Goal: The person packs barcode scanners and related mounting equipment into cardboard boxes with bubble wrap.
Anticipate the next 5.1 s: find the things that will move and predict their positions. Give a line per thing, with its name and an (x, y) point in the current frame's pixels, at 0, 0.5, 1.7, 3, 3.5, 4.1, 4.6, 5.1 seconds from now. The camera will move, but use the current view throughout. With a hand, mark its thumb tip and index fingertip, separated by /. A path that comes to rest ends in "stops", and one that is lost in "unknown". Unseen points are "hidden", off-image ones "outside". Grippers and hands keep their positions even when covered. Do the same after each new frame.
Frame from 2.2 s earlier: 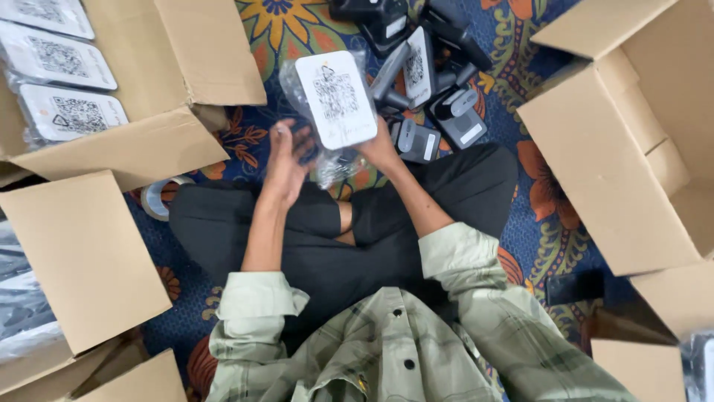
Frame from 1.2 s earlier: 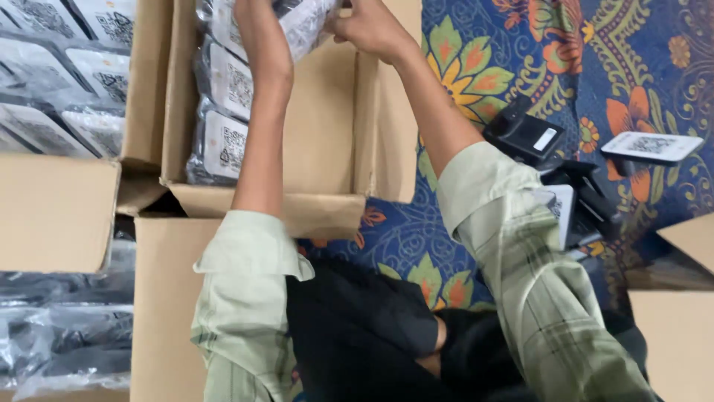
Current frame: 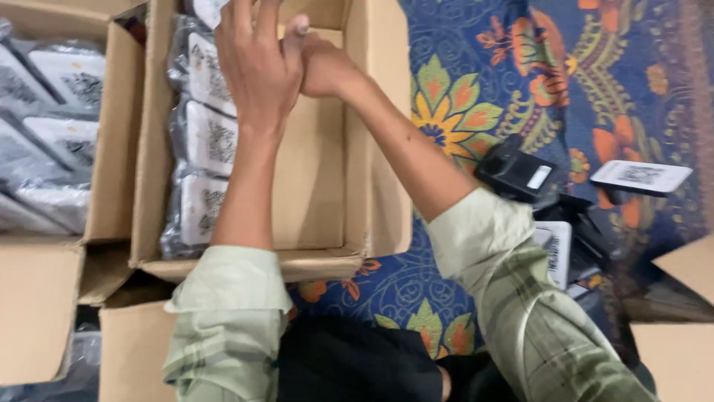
black stand with white QR face: (517, 170) (535, 188) (658, 348) (516, 313) (397, 295) (412, 323) (417, 327) (436, 303)
clear plastic bag: hidden hidden hidden outside (640, 300) (532, 284) (535, 268) (629, 319)
left hand: (302, 24)/(281, 6) (596, 172)/(579, 161) outside (679, 306)/(617, 329) (433, 247)/(435, 263) (443, 280)/(464, 287) (443, 281)/(480, 293) (394, 284)/(429, 267)
right hand: (283, 77)/(282, 61) (541, 197)/(553, 169) outside outside (678, 264)/(680, 252) (544, 274)/(524, 260) (498, 287)/(488, 294) (532, 388)/(536, 332)

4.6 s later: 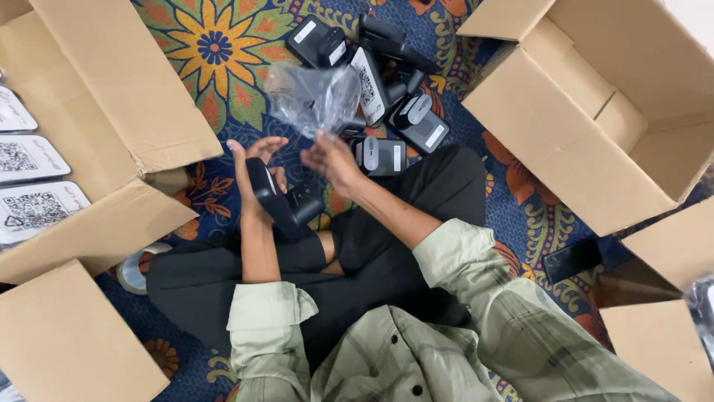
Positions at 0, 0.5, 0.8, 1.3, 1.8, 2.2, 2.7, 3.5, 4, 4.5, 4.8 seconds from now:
black stand with white QR face: (279, 199) (291, 172) (350, 134) (344, 141) (325, 142) (293, 160) (285, 179) (297, 164) (315, 176) (327, 184) (309, 163)
clear plastic bag: (312, 98) (298, 96) (298, 96) (302, 99) (281, 103) (275, 126) (292, 151) (303, 151) (319, 168) (332, 178) (313, 159)
left hand: (227, 144)/(279, 142) (225, 169)/(260, 143) (282, 142)/(298, 141) (300, 155)/(298, 137) (312, 176)/(314, 183) (285, 175)/(270, 164) (212, 187)/(235, 195) (263, 165)/(271, 169) (288, 160)/(295, 157) (305, 165)/(291, 170) (273, 156)/(275, 164)
right hand: (317, 133)/(315, 143) (313, 195)/(311, 150) (374, 135)/(363, 134) (364, 139)/(358, 155) (349, 139)/(342, 146) (309, 171)/(316, 153) (299, 194)/(301, 188) (317, 150)/(312, 130) (318, 159)/(307, 140) (324, 144)/(324, 134) (311, 148)/(314, 140)

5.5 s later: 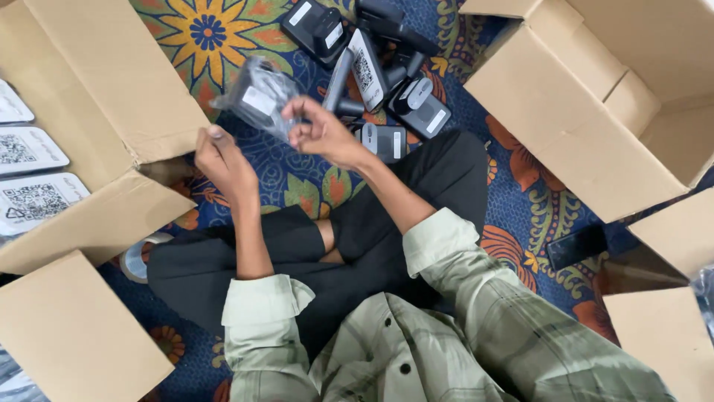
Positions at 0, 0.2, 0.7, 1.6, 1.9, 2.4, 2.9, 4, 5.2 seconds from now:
black stand with white QR face: (263, 97) (294, 134) (282, 155) (274, 124) (260, 124) (249, 122) (246, 127) (235, 138) outside
clear plastic bag: (259, 97) (294, 132) (285, 164) (274, 121) (255, 122) (254, 135) (254, 141) (230, 138) outside
left hand: (215, 124)/(229, 149) (233, 141)/(246, 145) (261, 151)/(262, 164) (278, 153)/(260, 146) (235, 151)/(250, 141) (236, 147)/(237, 162) (269, 187)/(261, 189) (251, 160)/(240, 142) (11, 183)/outside
right hand: (298, 145)/(287, 111) (302, 196)/(279, 183) (310, 183)/(308, 181) (298, 145)/(298, 119) (270, 170)/(258, 145) (283, 174)/(287, 154) (280, 163)/(286, 124) (284, 141)/(269, 123) (36, 183)/(52, 182)

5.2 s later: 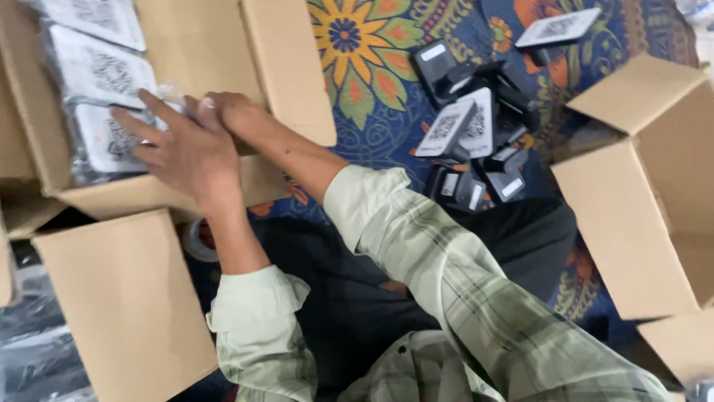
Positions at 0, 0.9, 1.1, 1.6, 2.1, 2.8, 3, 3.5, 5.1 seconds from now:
black stand with white QR face: (178, 117) (290, 146) stops
clear plastic bag: (173, 106) (283, 145) stops
black stand with white QR face: (446, 132) (477, 151) (456, 138) (438, 153) (407, 135) stops
black stand with white QR face: (476, 123) (476, 123) (476, 123) (476, 123) (464, 139) (457, 133) (448, 143) (445, 128) (441, 133)
black stand with white QR face: (502, 80) (516, 110) (511, 123) (499, 132) (508, 116) (520, 91) (528, 94) stops
left hand: (209, 106)/(147, 99) (545, 161)/(518, 145) (509, 143)/(484, 141) (469, 153)/(460, 141) (486, 131)/(472, 116) (499, 126)/(484, 121) (508, 109)/(482, 93) (521, 142)/(493, 121) (506, 139)/(469, 127)
right hand: (186, 110)/(189, 113) (532, 142)/(552, 129) (524, 157)/(544, 139) (512, 151)/(521, 132) (518, 124)/(504, 124) (510, 108)/(529, 87) (493, 112)/(510, 85) (513, 141)/(504, 109) (453, 150)/(447, 131)

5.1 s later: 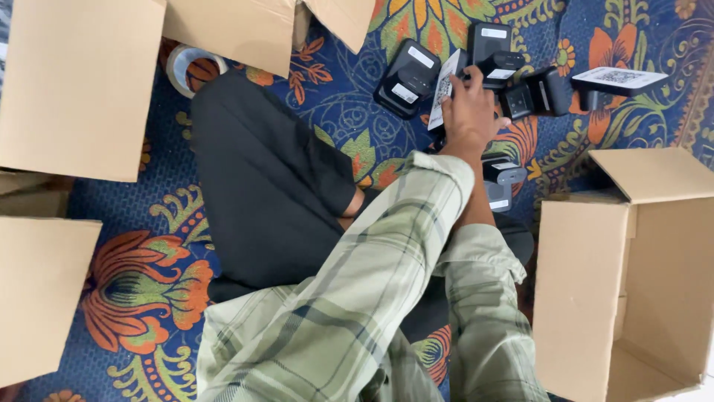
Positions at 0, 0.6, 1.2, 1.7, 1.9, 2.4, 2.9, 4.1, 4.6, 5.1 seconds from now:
black stand with white QR face: (407, 78) (407, 78) (438, 71) (410, 76) (402, 80) (410, 96) (411, 80) (403, 36) stops
black stand with white QR face: (446, 89) (482, 82) (479, 78) (472, 87) (469, 94) (505, 87) (479, 97) (446, 60) stops
black stand with white QR face: (493, 53) (493, 53) (493, 53) (493, 53) (493, 53) (493, 53) (493, 53) (529, 77) (507, 63) (488, 53)
black stand with white QR face: (535, 95) (535, 95) (535, 95) (535, 95) (535, 95) (535, 95) (535, 95) (574, 101) (535, 89) (520, 58)
black stand with white QR face: (491, 138) (491, 138) (491, 138) (491, 138) (491, 138) (491, 138) (491, 138) (491, 138) (491, 138) (492, 113)
black stand with white QR face: (617, 79) (617, 79) (617, 79) (617, 79) (617, 79) (617, 79) (617, 79) (617, 79) (617, 79) (587, 90)
left hand: (503, 123)/(475, 95) (532, 133)/(514, 108) (482, 102)/(480, 67) (432, 84)/(422, 80) (396, 46)/(400, 69) (383, 39)/(411, 62) (435, 52)/(419, 47) (573, 34)/(550, 54) (511, 60)/(489, 50) (560, 125)/(542, 121)
right hand: (446, 104)/(451, 83) (505, 121)/(494, 104) (478, 95)/(491, 88) (484, 99)/(504, 83) (477, 106)/(507, 84) (444, 106)/(464, 64) (491, 100)/(525, 73) (611, 112)/(600, 115) (546, 94)/(555, 115) unknown

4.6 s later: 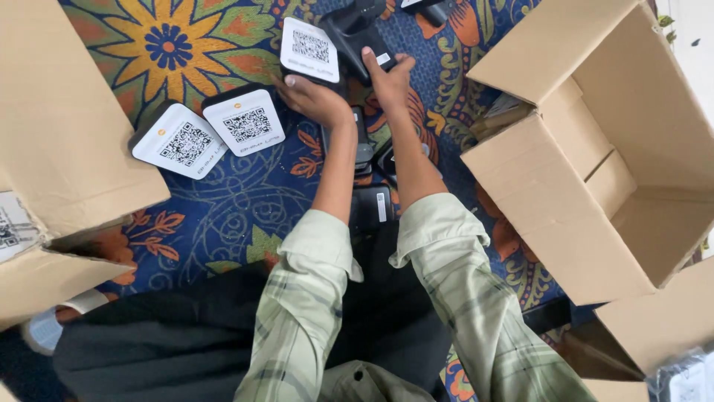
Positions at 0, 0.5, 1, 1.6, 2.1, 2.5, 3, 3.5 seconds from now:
black stand with white QR face: (310, 50) (284, 58) stops
black stand with white QR face: (363, 42) (319, 32) stops
black stand with white QR face: (357, 142) (332, 112) (326, 81) (330, 103) stops
black stand with white QR face: (370, 207) (370, 207) (370, 207) (370, 184) (337, 167) stops
black stand with white QR face: (393, 163) (393, 163) (393, 163) (410, 153) (382, 138) (366, 136) stops
black stand with white QR face: (425, 7) (402, 26) (388, 38) (412, 37) stops
left hand: (284, 78)/(269, 71) (371, 111)/(359, 112) (374, 81)/(349, 85) (382, 176)/(364, 169) (285, 218)/(263, 193) outside outside outside

